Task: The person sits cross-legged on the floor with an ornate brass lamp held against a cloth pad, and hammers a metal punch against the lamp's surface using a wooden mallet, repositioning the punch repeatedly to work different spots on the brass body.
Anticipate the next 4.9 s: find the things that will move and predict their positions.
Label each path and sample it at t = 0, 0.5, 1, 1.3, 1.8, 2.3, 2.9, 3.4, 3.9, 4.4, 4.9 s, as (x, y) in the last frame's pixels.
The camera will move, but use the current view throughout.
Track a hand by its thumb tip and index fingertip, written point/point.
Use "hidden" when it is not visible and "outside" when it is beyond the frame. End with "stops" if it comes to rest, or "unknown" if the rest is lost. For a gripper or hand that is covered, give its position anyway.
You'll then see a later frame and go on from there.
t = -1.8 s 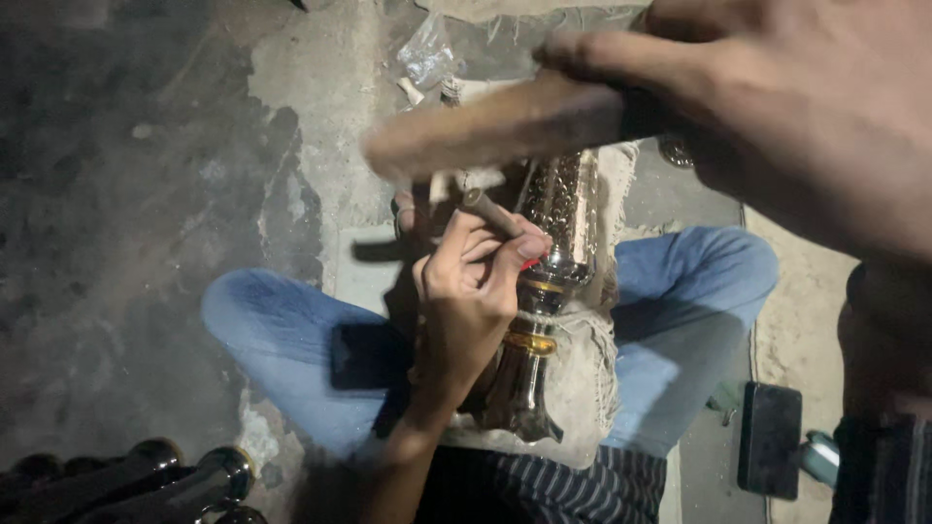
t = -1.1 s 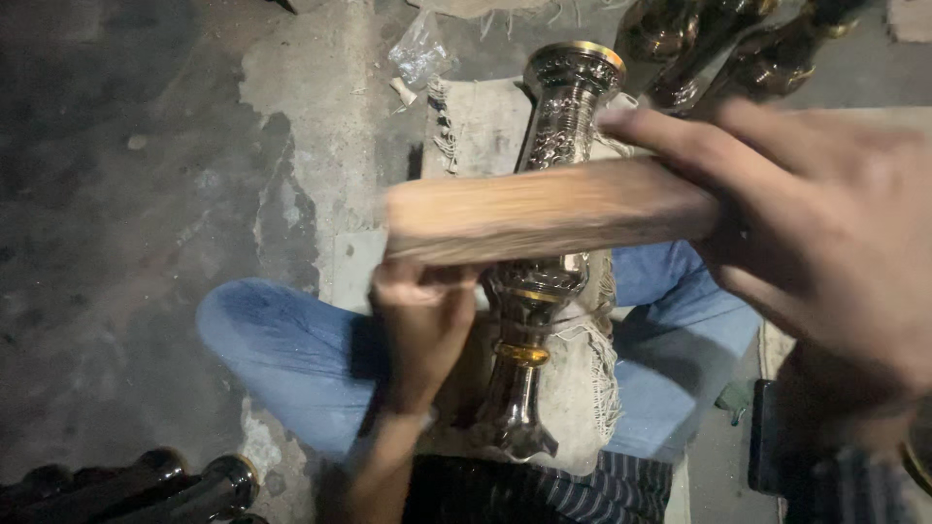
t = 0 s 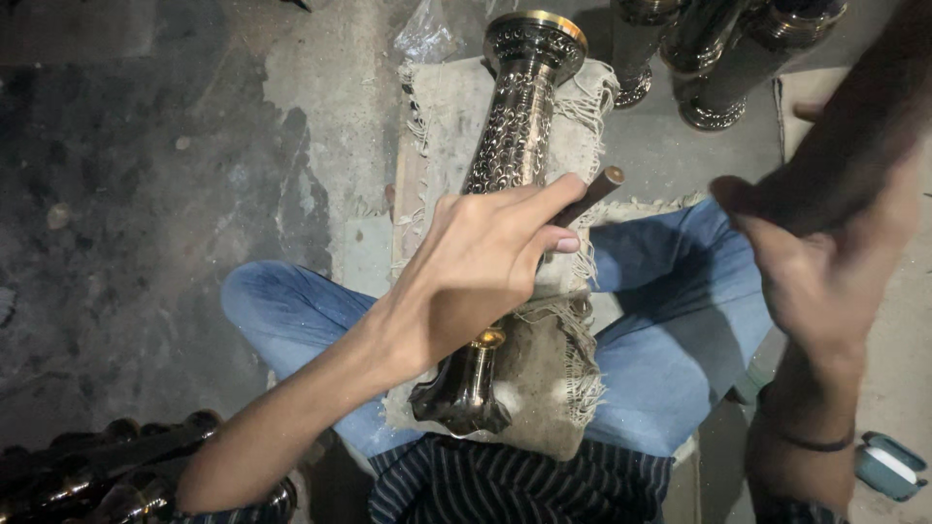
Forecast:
wooden mallet stick: (852, 131) (780, 156) (786, 151) (711, 179) (815, 145) (878, 95) (771, 125) (796, 150) (861, 127) (928, 59) (713, 111)
metal punch with red band: (577, 208) (598, 207) (613, 207) (613, 206) (596, 201) (564, 190) (577, 189) (614, 190) (611, 190) (574, 188) (574, 185)
left hand: (571, 230)/(583, 183) (530, 232)/(608, 175) (580, 233)/(625, 182) (566, 230)/(625, 173) (533, 221)/(613, 154) (553, 218)/(567, 173) (543, 215)/(579, 177) (583, 218)/(628, 155) (570, 212)/(630, 150) (552, 216)/(571, 177) (556, 212)/(573, 172)
right hand: (716, 209)/(776, 97) (730, 201)/(795, 127) (697, 235)/(762, 172) (710, 240)/(740, 168) (768, 226)/(783, 139) (769, 227)/(795, 105) (739, 200)/(783, 70) (741, 213)/(818, 130) (768, 210)/(805, 145) (826, 175)/(863, 66) (765, 187)/(750, 54)

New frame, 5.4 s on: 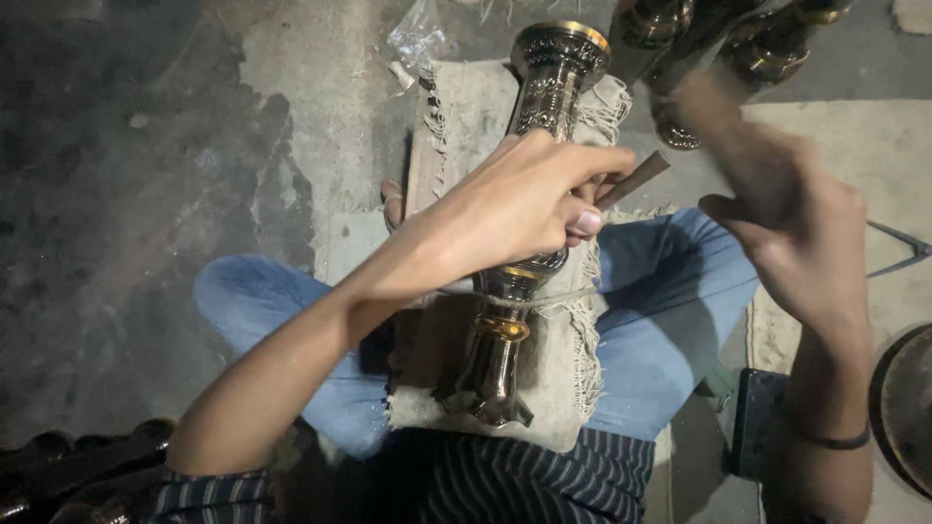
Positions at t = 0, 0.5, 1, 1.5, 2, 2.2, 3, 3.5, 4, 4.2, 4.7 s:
wooden mallet stick: (743, 150) (813, 135) (699, 150) (743, 96) (663, 126) (682, 142) (783, 123) (768, 65) (636, 121) (629, 131) (613, 110)
metal punch with red band: (619, 189) (609, 193) (586, 195) (556, 186) (562, 188) (574, 190) (615, 190) (582, 178) (555, 192) (548, 193) (543, 179)
left hand: (590, 218)/(628, 159) (583, 220)/(612, 171) (559, 217)/(588, 179) (546, 204)/(551, 185) (545, 203)/(558, 169) (553, 209)/(575, 171) (590, 211)/(627, 154) (557, 206)/(579, 170) (537, 214)/(544, 179) (530, 211)/(541, 176) (529, 202)/(538, 176)
right hand: (711, 218)/(755, 134) (744, 201)/(797, 107) (774, 203)/(777, 92) (734, 172)/(763, 69) (764, 166)/(727, 88) (768, 198)/(728, 87) (735, 202)/(797, 118) (719, 179)/(730, 63) (729, 151)/(690, 64) (735, 154)/(692, 59) (707, 131)/(702, 34)

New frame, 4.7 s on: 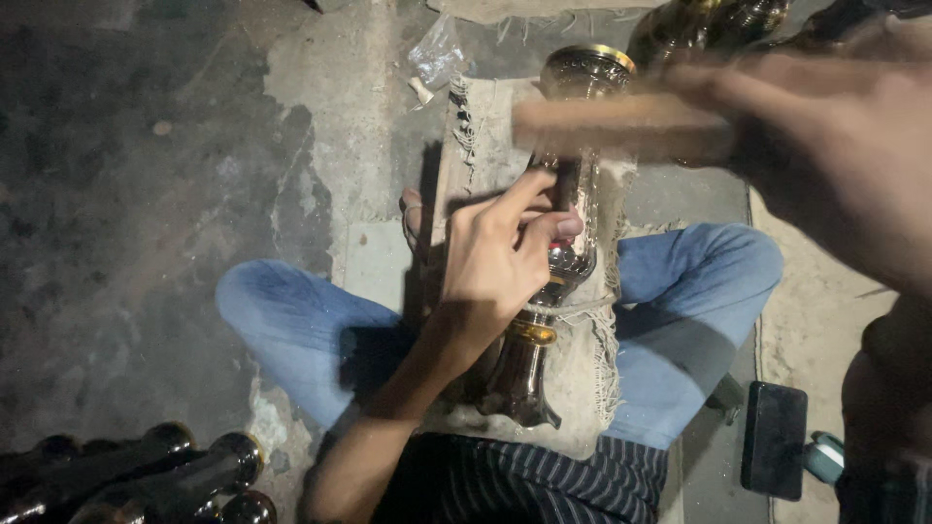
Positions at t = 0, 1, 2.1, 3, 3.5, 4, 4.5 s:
wooden mallet stick: (633, 128) (727, 143) (622, 28) (862, 249) (580, 319) (623, 332) (633, 327)
metal punch with red band: (565, 192) (618, 191) (540, 194) (380, 288) (382, 293) (439, 316) (542, 327)
left hand: (551, 213)/(559, 188) (583, 217)/(621, 179) (543, 212)/(536, 209) (400, 292)/(386, 281) (404, 301)/(385, 285) (447, 321)/(453, 302) (519, 359)/(539, 323)
right hand: (723, 150)/(722, 60) (732, 196)/(773, 91) (700, 136)/(660, 25) (798, 314)/(875, 244) (557, 359)/(577, 305) (582, 360)/(606, 322) (599, 361)/(618, 336)

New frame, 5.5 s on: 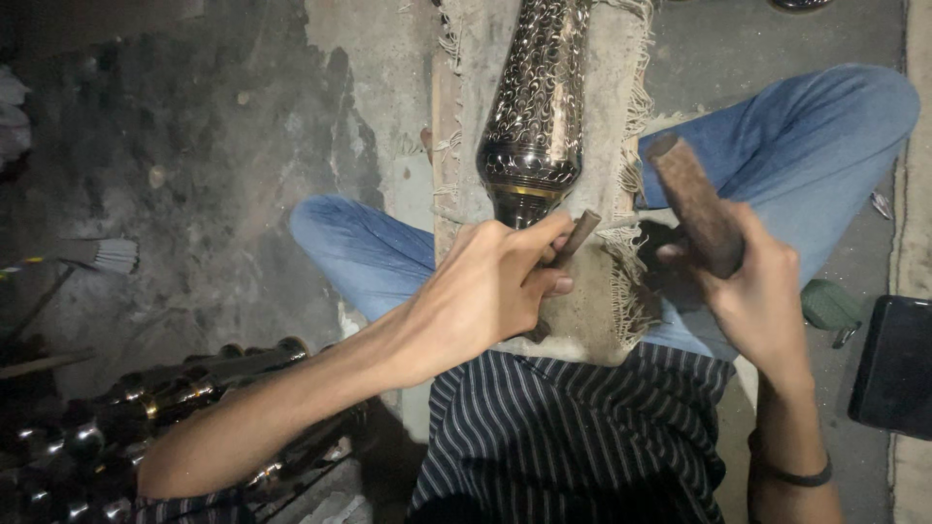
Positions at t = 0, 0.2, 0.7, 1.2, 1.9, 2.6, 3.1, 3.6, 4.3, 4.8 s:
wooden mallet stick: (696, 207) (701, 205) (658, 244) (702, 224) (671, 223) (678, 222) (728, 208) (757, 169) (729, 206) (736, 174)
metal punch with red band: (568, 246) (574, 248) (589, 255) (597, 254) (590, 249) (580, 253) (581, 239) (587, 249) (600, 256) (580, 238)
left hand: (550, 281)/(563, 246) (563, 277)/(584, 212) (552, 284)/(555, 279) (572, 279)/(588, 254) (550, 278)/(585, 223) (555, 289)/(591, 221) (572, 272)/(603, 234) (577, 279)/(612, 238) (582, 286)/(609, 223) (575, 267)/(589, 251)
right hand: (670, 257)/(695, 214) (685, 274)/(681, 208) (687, 289)/(675, 218) (677, 264)/(701, 221) (684, 258)/(685, 197) (663, 252)/(684, 188) (670, 262)/(708, 212) (687, 229)/(740, 160) (691, 248)/(728, 168) (689, 229)/(734, 155)

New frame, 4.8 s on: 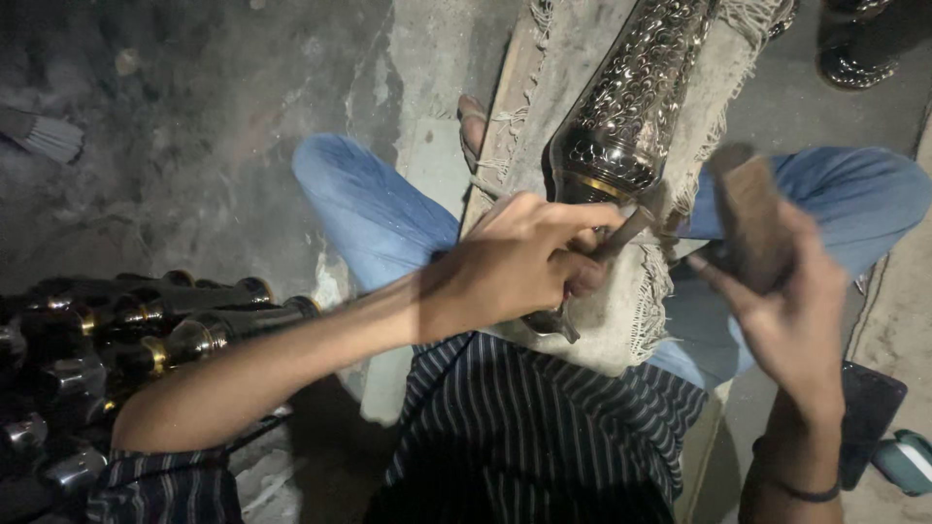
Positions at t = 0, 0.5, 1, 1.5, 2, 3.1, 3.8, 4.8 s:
wooden mallet stick: (753, 221) (702, 140) (759, 206) (795, 199) (729, 271) (814, 210) (744, 226) (698, 227)
metal punch with red band: (609, 246) (570, 232) (625, 255) (632, 253) (637, 260) (648, 260) (629, 244) hidden
left hand: (595, 273)/(614, 261) (565, 263)/(572, 232) (609, 282)/(650, 225) (599, 289)/(636, 226) (599, 291)/(633, 251) (626, 290)/(669, 235) (624, 268)/(655, 229) unknown
right hand: (695, 262)/(756, 203) (716, 237)/(684, 155) (688, 266)/(732, 210) (689, 271)/(738, 211) (671, 282)/(714, 213) (739, 256)/(802, 191) (751, 279)/(773, 175) (666, 261)/(717, 207)

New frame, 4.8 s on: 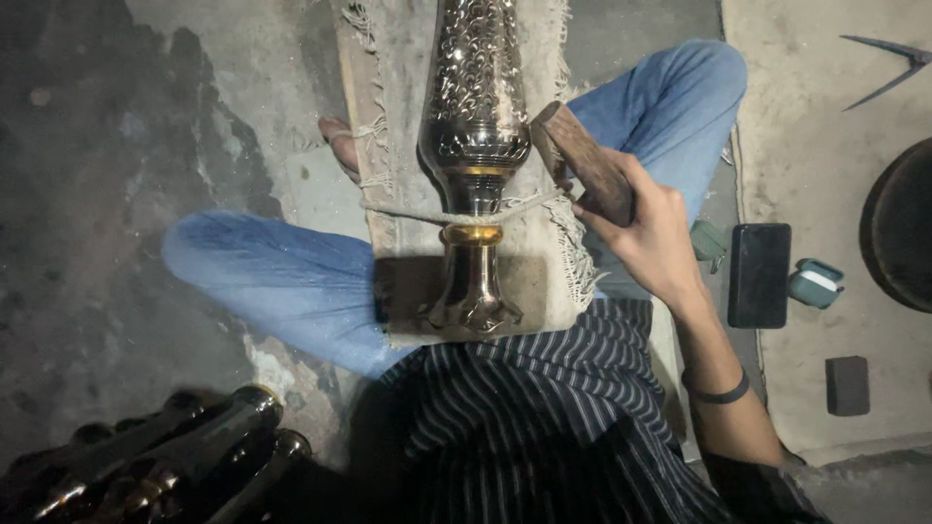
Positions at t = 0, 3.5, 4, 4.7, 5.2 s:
wooden mallet stick: (585, 164) (583, 171) (587, 168) (620, 162) (644, 144)
metal punch with red band: hidden hidden hidden (241, 290) (425, 234)
right hand: (573, 205)/(593, 141) (580, 213)/(594, 155) (581, 212)/(598, 157) (601, 204)/(624, 151) (613, 189)/(643, 147)

